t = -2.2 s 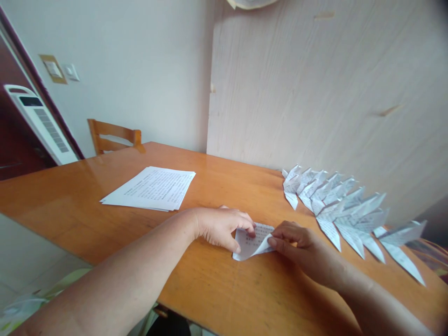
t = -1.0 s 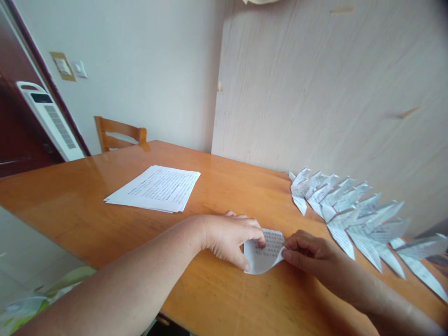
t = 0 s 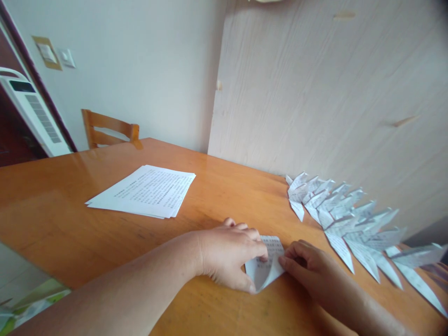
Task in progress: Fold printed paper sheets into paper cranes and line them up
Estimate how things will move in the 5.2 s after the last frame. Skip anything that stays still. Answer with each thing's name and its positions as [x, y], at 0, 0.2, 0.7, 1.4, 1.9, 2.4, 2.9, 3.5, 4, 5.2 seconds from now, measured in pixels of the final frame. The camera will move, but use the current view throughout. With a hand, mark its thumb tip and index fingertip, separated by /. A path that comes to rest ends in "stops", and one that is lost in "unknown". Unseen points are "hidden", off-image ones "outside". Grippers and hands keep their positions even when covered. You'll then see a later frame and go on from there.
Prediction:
partly folded printed paper: [265, 264] [268, 267] [271, 271] [269, 271] [269, 271] [271, 274] [271, 276] [271, 274] [272, 272] [271, 276]
left hand: [258, 299]/[267, 267] [261, 301]/[270, 267] [275, 316]/[268, 266] [268, 300]/[275, 251] [270, 302]/[274, 250] [271, 301]/[288, 249] [270, 302]/[282, 272] [272, 302]/[283, 275] [272, 300]/[282, 274] [272, 301]/[278, 276]
right hand: [281, 258]/[290, 270] [283, 255]/[289, 266] [281, 251]/[284, 258] [280, 250]/[283, 258] [279, 250]/[281, 256] [278, 249]/[285, 254] [276, 249]/[286, 253] [278, 246]/[286, 251] [289, 247]/[291, 253] [283, 285]/[284, 291]

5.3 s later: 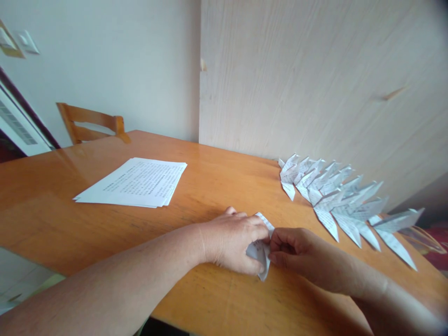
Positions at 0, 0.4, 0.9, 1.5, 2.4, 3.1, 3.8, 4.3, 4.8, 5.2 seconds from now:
left hand: [263, 272]/[268, 250] [265, 275]/[268, 247] [266, 276]/[276, 237] [265, 276]/[270, 227] [265, 275]/[274, 226] [264, 274]/[274, 227] [263, 274]/[274, 233] [262, 274]/[276, 232] [262, 273]/[278, 235] [264, 276]/[277, 236]
right hand: [272, 258]/[274, 262] [275, 254]/[274, 256] [288, 266]/[263, 247] [289, 270]/[265, 245] [284, 271]/[266, 243] [285, 272]/[267, 242] [285, 280]/[265, 250] [280, 280]/[264, 250] [283, 278]/[264, 249] [302, 292]/[272, 267]

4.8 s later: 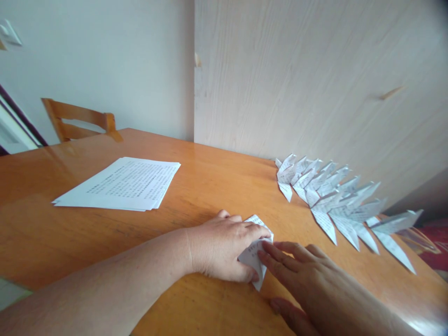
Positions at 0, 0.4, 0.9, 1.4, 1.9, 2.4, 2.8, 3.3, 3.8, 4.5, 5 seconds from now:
left hand: [257, 283]/[274, 240] [260, 286]/[273, 241] [260, 284]/[274, 240] [261, 283]/[274, 242] [261, 285]/[276, 242] [260, 280]/[277, 241] [264, 251]/[273, 244] [263, 261]/[272, 242] [266, 262]/[266, 251] stops
right hand: [279, 288]/[260, 255] [300, 302]/[268, 275] [291, 301]/[261, 272] [276, 314]/[258, 272] [273, 319]/[260, 271] [270, 317]/[258, 272] [265, 332]/[257, 269] outside/[255, 266] outside/[256, 262] outside/[267, 272] outside/[261, 273]

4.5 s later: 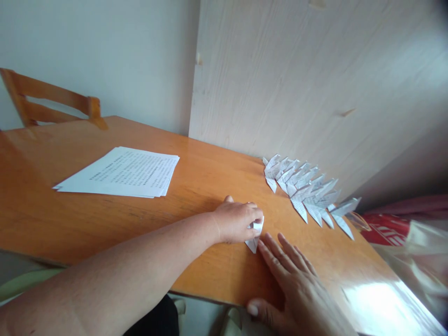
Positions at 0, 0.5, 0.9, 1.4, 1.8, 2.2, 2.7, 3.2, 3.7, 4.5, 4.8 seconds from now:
right hand: [256, 301]/[260, 242] [254, 304]/[257, 242] [254, 304]/[255, 243] [257, 306]/[258, 252] [258, 301]/[257, 253] [260, 304]/[257, 257] [255, 293]/[257, 248] [254, 293]/[257, 248] [248, 299]/[252, 250] [257, 286]/[256, 253] [252, 285]/[253, 253]

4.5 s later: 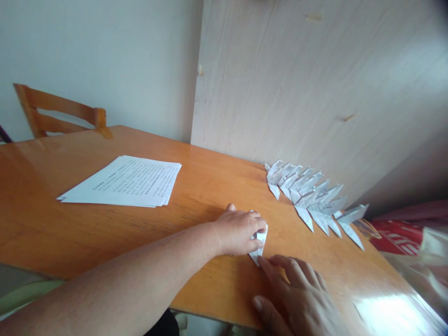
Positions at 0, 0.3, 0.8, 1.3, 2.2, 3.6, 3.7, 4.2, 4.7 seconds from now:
left hand: [264, 245]/[265, 236] [264, 246]/[266, 233] [262, 244]/[263, 222] [261, 243]/[258, 229] [261, 244]/[253, 229] [261, 246]/[253, 229] [261, 246]/[252, 229] [261, 246]/[255, 228] [262, 245]/[261, 237]
right hand: [263, 302]/[261, 266] [258, 301]/[258, 265] [259, 297]/[257, 259] [253, 298]/[253, 255] [268, 221]/[266, 223] [262, 224]/[263, 229] [262, 224]/[263, 229] [262, 225]/[265, 226] [262, 224]/[266, 225]

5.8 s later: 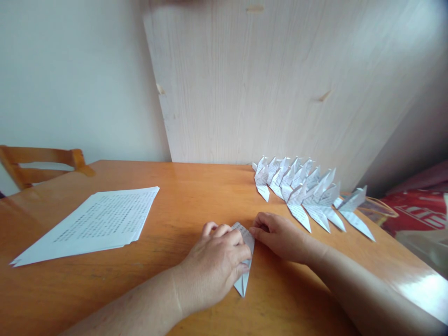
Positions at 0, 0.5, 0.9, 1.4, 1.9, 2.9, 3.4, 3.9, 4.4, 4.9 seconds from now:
left hand: [250, 266]/[244, 266] [249, 268]/[246, 267] [250, 266]/[248, 266] [247, 267]/[249, 267] [245, 272]/[247, 268] [245, 275]/[248, 266] [245, 280]/[251, 264] stops
right hand: [253, 231]/[258, 235] [254, 236]/[260, 236] [258, 235]/[259, 234] [256, 233]/[259, 235] [251, 235]/[258, 235] [256, 233]/[264, 236] [257, 237]/[266, 239] [258, 238]/[268, 241] [254, 251]/[266, 254] [256, 253]/[266, 258]

